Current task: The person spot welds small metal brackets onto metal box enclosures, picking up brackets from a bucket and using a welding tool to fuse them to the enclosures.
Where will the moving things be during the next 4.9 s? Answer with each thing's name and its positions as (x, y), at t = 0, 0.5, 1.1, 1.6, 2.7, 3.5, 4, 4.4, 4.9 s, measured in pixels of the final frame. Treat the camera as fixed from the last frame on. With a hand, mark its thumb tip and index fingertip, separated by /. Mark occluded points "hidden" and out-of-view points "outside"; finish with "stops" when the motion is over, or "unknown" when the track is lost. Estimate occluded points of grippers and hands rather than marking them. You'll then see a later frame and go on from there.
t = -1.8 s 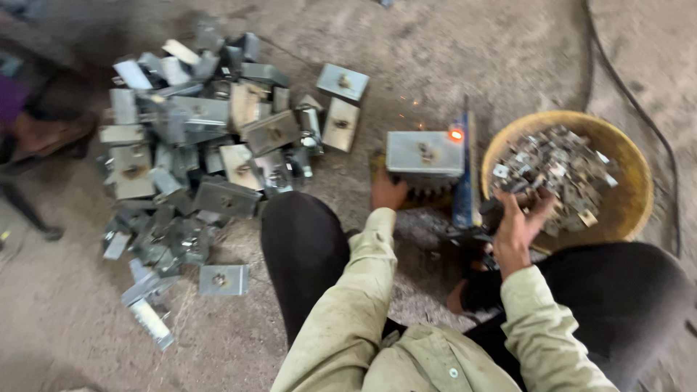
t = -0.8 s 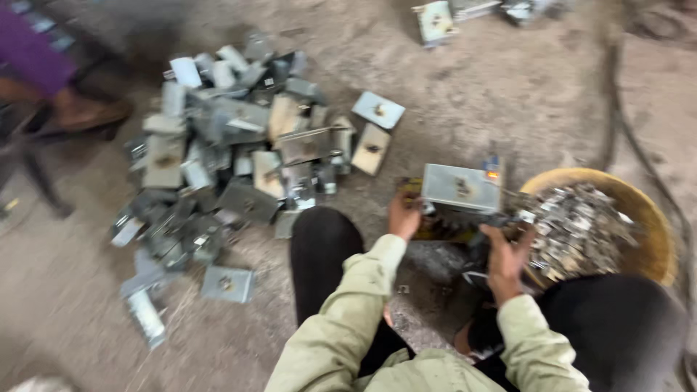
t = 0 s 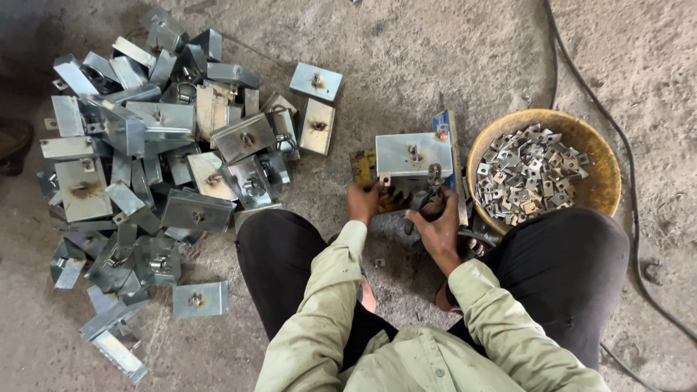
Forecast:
black welding electrode holder: (425, 198) (415, 207) (411, 207) (409, 207) (480, 183) (478, 194) (461, 186) (436, 191) (433, 193)
galvanized metal box enclosure: (414, 155) (414, 155) (414, 155) (414, 155) (414, 155) (395, 162) (398, 140) (383, 141) (380, 137)
small metal bracket: (384, 180) (386, 179) (386, 178) hidden (381, 176) (402, 202) hidden hidden hidden
left hand: (382, 183)/(383, 184) (382, 179)/(379, 181) (382, 179)/(378, 181) (377, 185)/(370, 183) (378, 176)/(372, 182) (360, 171)/(374, 176) (379, 164)/(380, 163) (376, 164)/(375, 163) (381, 167)/(379, 164)
right hand: (408, 212)/(437, 190) (398, 221)/(424, 195) (396, 222)/(421, 195) (394, 221)/(418, 190) (490, 176)/(471, 171) (486, 181)/(479, 182) (435, 198)/(480, 171) (418, 208)/(451, 171) (416, 209)/(444, 174)

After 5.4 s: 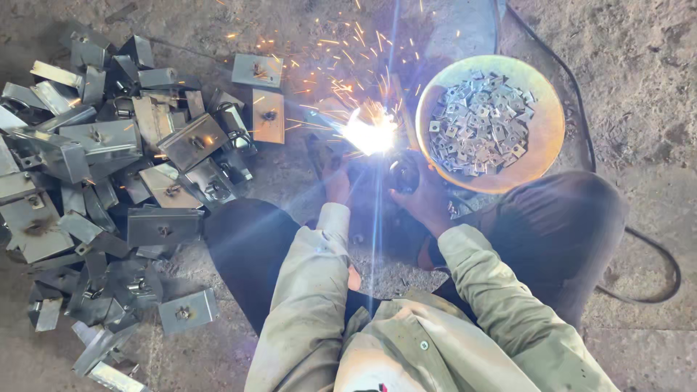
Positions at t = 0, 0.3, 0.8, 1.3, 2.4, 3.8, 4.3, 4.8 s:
black welding electrode holder: (402, 174) (405, 173) (428, 161) (439, 159) (407, 167) (367, 139) (364, 139) (354, 153)
galvanized metal box enclosure: (338, 126) (340, 127) (342, 133) (336, 144) outside stops
galvanized metal box enclosure: hidden hidden hidden hidden hidden (167, 244) (218, 293) (285, 332)
left hand: (347, 158)/(349, 153) (344, 157)/(339, 152) (344, 161)/(345, 157) (334, 145)/(329, 146) (288, 357)/(283, 355) (171, 249)/(137, 243) (233, 314)/(219, 306) (264, 318)/(242, 313)
right hand: (390, 192)/(412, 149) (391, 193)/(412, 150) (404, 175)/(439, 144) (419, 166)/(449, 146) (387, 178)/(406, 147) (363, 159)/(364, 124) (361, 161)/(362, 123) (353, 171)/(353, 138)

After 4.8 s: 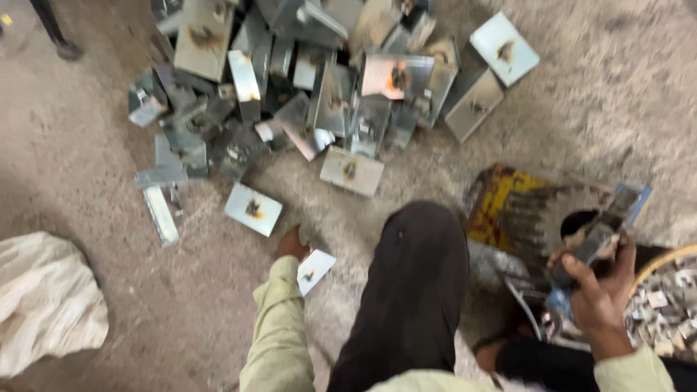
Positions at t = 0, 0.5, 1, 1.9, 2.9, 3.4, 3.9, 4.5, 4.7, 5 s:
black welding electrode holder: (589, 248) (592, 238) (577, 224) (625, 244) (677, 269) outside (677, 355) outside outside outside
galvanized metal box enclosure: (313, 270) (279, 246) (329, 303) (329, 303) (329, 303) (329, 303) hidden hidden hidden hidden
galvanized metal box enclosure: (253, 209) (253, 209) (243, 191) (351, 253) (351, 253) (351, 253) hidden hidden hidden hidden
galvanized metal box enclosure: (351, 171) (351, 171) (351, 171) (346, 169) (371, 195) (369, 126) (614, 144) (613, 224) (611, 211) (611, 211)
left hand: (309, 244)/(297, 221) (296, 209)/(266, 205) (273, 185)/(242, 221) (366, 199)/(350, 164) (362, 211)/(349, 210) (372, 169)/(356, 152) (586, 177)/(552, 141) (572, 229)/(631, 179) (666, 280)/(687, 262) (622, 310)/(663, 299)
right hand: (569, 262)/(602, 235) (569, 251)/(593, 232) (559, 241)/(566, 216) (609, 261)/(632, 226) (649, 285)/(678, 262) outside (695, 360)/outside outside outside outside

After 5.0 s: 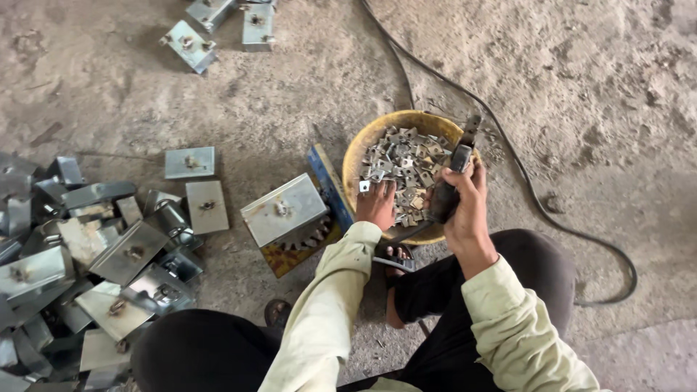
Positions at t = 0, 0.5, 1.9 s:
black welding electrode holder: (453, 176) (450, 168) (356, 224)
left hand: (395, 208)/(393, 180) (395, 209)/(398, 205) (278, 259)/(276, 254)
right hand: (448, 174)/(457, 161) (447, 166)/(450, 154) (339, 225)/(350, 200)

